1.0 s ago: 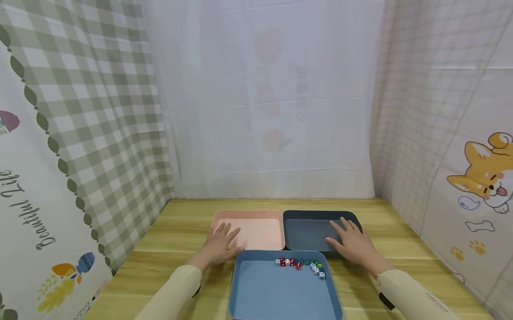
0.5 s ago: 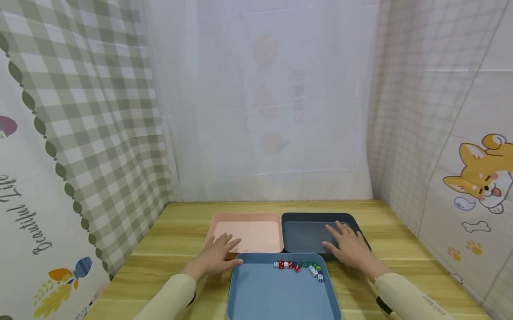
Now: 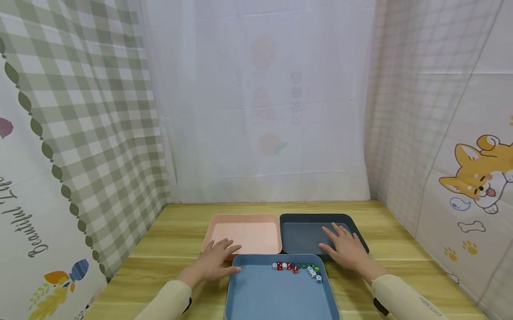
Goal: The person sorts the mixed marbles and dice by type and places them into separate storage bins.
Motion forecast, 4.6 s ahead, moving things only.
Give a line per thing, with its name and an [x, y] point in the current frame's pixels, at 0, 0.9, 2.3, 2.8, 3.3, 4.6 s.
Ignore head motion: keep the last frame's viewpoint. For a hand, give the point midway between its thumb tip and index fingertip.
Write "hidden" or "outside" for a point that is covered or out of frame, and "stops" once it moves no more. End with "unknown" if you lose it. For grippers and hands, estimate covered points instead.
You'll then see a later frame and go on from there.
left hand: [245, 259] [241, 270] stops
right hand: [327, 239] [323, 242] [314, 268] [318, 276] [319, 281] [312, 276]

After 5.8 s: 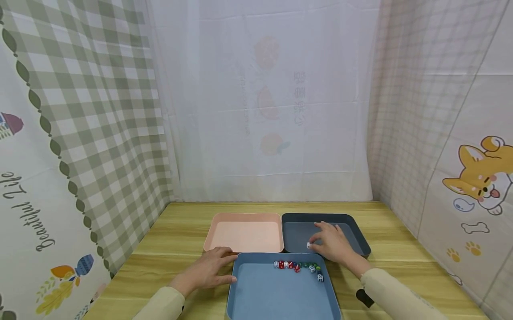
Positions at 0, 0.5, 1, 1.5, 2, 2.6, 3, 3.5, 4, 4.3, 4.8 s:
white die: [309, 245] [312, 238] [314, 235] [315, 238] stops
right hand: [316, 250] [318, 243] [320, 239] [322, 241] [321, 240] [319, 239] [317, 241] [315, 246] [312, 255] [307, 264] [304, 272]

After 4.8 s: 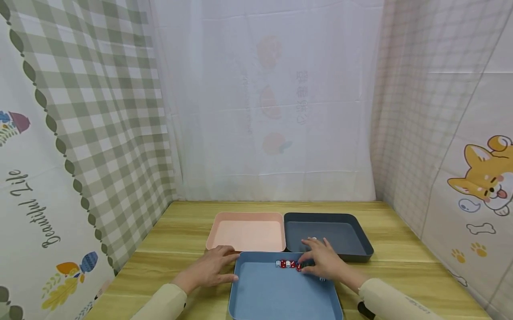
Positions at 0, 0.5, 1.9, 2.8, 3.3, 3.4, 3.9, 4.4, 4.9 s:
red die: [299, 268] [299, 268] [298, 265] [297, 258] [301, 252] [302, 252] [302, 249] [306, 246] [313, 238]
right hand: [306, 271] [306, 274] [304, 269] [305, 264] [308, 257] [309, 257] [309, 255] [312, 251] [320, 244]

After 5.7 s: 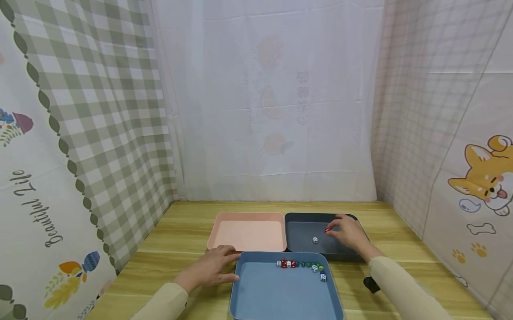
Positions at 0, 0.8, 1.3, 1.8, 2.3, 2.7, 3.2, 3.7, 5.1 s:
red die: [327, 230] [325, 233] [320, 239] stops
right hand: [334, 235] [331, 238] [331, 234] [331, 235] [328, 237] [325, 242] [324, 246] [321, 261] [319, 276]

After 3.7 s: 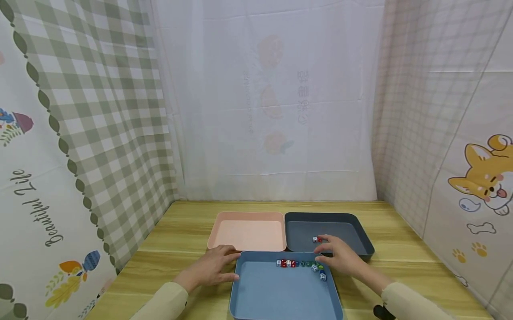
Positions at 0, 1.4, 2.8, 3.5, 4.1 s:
white die: [314, 267] [311, 269] [310, 258] [311, 254] [312, 251]
right hand: [321, 260] [319, 275] [317, 262] [317, 259] [319, 256]

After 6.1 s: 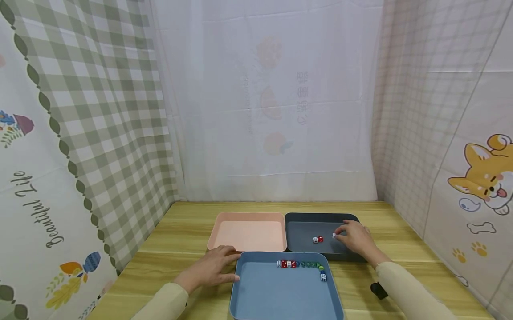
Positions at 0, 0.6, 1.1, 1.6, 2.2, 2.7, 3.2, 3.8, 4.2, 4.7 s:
left hand: [244, 269] [244, 268] [245, 269] [245, 269] [245, 269] [245, 266] [260, 258] [298, 261] [304, 266] [304, 270]
right hand: [342, 239] [340, 237] [337, 232] [335, 237] [331, 254] [332, 265] stops

